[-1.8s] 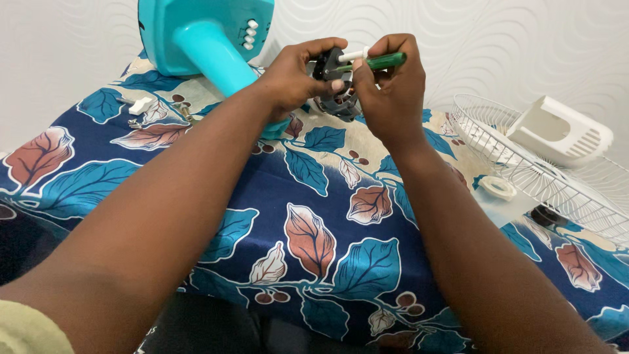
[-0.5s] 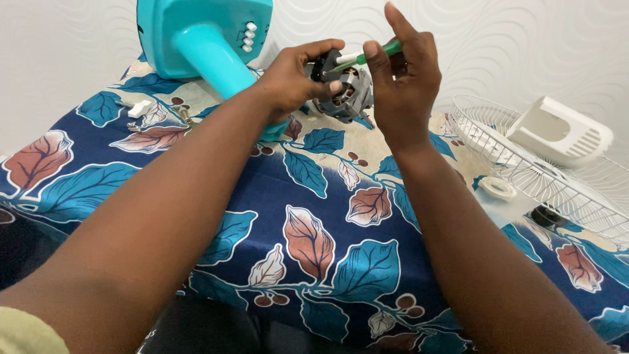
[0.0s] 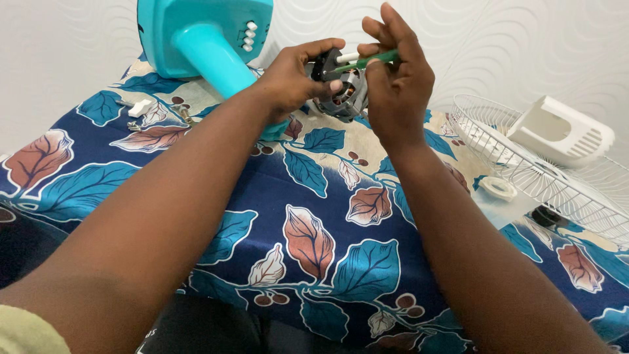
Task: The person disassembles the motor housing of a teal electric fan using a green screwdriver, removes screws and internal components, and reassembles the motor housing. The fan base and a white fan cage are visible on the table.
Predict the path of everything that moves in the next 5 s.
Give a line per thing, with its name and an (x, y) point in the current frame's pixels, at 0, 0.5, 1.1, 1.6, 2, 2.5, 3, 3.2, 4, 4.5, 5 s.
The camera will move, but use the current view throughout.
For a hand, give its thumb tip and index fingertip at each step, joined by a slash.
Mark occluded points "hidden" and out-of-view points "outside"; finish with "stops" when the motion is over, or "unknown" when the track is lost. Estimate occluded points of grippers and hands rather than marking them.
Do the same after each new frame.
left hand: (341, 90)/(346, 47) (342, 88)/(343, 46) (342, 87)/(344, 43) (343, 84)/(345, 43) (343, 84)/(346, 43) (344, 85)/(347, 44) (343, 85)/(349, 47) (344, 85)/(348, 49) (335, 88)/(328, 47) stops
right hand: (376, 60)/(387, 16) (364, 50)/(387, 37) (369, 46)/(399, 21) (374, 56)/(405, 11) (364, 48)/(396, 21) (368, 48)/(401, 15) (369, 46)/(396, 16) (368, 48)/(407, 22) (367, 51)/(375, 63) (362, 63)/(384, 32) (363, 62)/(380, 41)

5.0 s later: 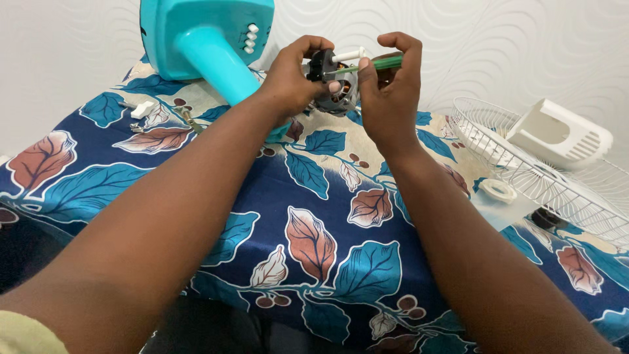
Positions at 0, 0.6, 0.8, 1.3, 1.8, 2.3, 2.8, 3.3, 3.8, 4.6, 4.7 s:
left hand: (338, 94)/(333, 51) (340, 94)/(334, 52) (339, 95)/(335, 52) (339, 94)/(334, 51) (339, 94)/(333, 51) (338, 91)/(333, 49) (338, 91)/(333, 46) (335, 90)/(331, 41) (331, 87)/(330, 42) (332, 82)/(335, 38) (332, 79)/(334, 38)

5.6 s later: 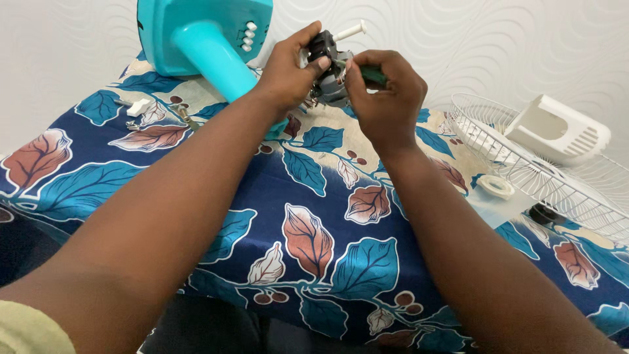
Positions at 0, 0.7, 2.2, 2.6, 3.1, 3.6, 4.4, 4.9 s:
green screwdriver: (366, 73) (341, 92) (390, 56) stops
fan motor with black gearbox and white knob: (329, 71) (325, 64) (336, 75) (337, 76) stops
left hand: (328, 64)/(320, 25) (326, 56)/(319, 20) (331, 70)/(331, 37) (332, 73)/(334, 40) (333, 73)/(336, 40) (333, 72)/(335, 37) stops
right hand: (350, 64)/(356, 61) (316, 89)/(319, 79) (384, 42)/(376, 49) (385, 42)/(376, 48) (374, 52)/(405, 30) (379, 49)/(411, 22) (388, 41)/(422, 15) (385, 44)/(418, 18)

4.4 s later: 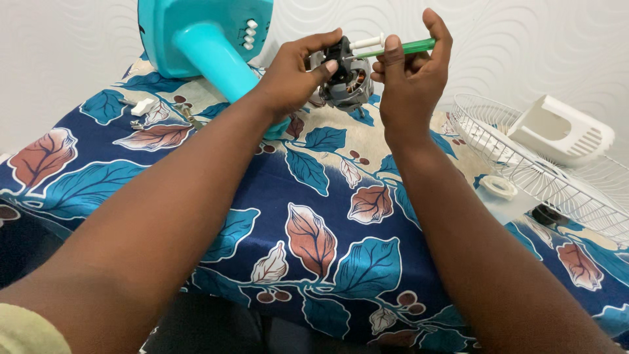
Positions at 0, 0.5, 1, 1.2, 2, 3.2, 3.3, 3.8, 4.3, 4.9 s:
right hand: (392, 41)/(425, 15) (389, 44)/(421, 19) (388, 45)/(416, 21) (387, 45)/(416, 21) (391, 43)/(423, 21) (401, 45)/(429, 21) (399, 43)/(423, 15) (407, 42)/(431, 10) (411, 48)/(428, 17) (407, 36)/(433, 7)

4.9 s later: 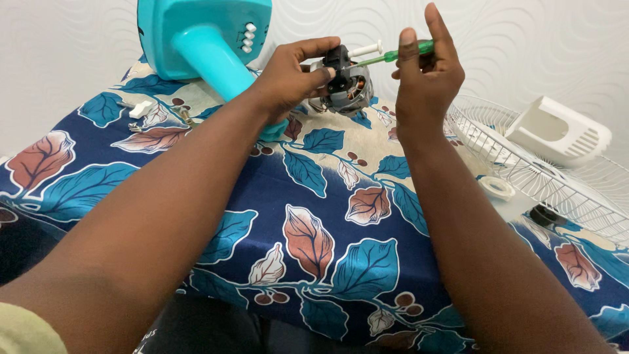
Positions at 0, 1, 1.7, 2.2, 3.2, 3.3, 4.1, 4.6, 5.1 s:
green screwdriver: (397, 54) (396, 50) (395, 48) (394, 48) (395, 52) (395, 51) (394, 60) (392, 63) (374, 96)
right hand: (404, 36)/(430, 8) (391, 51)/(428, 16) (390, 48)/(427, 7) (394, 39)/(420, 9) (397, 40)/(427, 5) (391, 45)/(426, 9) (378, 47)/(418, 18) (399, 59)/(408, 25) (353, 67)/(355, 71)

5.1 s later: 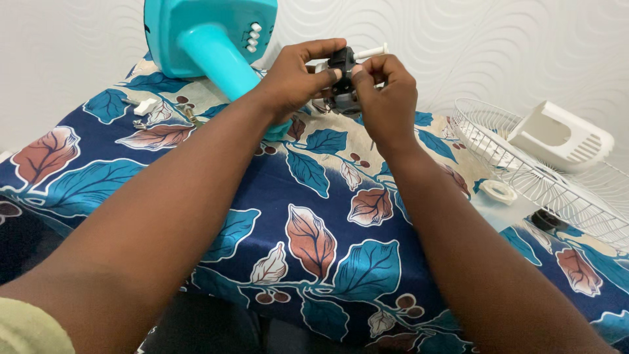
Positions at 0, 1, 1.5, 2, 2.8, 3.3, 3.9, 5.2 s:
fan motor with black gearbox and white knob: (345, 82) (344, 82) (345, 82) (344, 82) (342, 84) (339, 83) (344, 85) (329, 95)
left hand: (339, 76)/(346, 45) (341, 78)/(347, 47) (341, 79)/(348, 46) (340, 78)/(347, 46) (345, 90)/(348, 48) (342, 83)/(343, 46) (347, 72)/(346, 48) (332, 95)/(342, 69)
right hand: (358, 69)/(361, 73) (353, 73)/(355, 76) (354, 73)/(353, 73) (358, 69)/(357, 69) (356, 70)/(360, 68) (355, 80)/(353, 73) (371, 58)/(373, 70) (341, 88)/(342, 88)

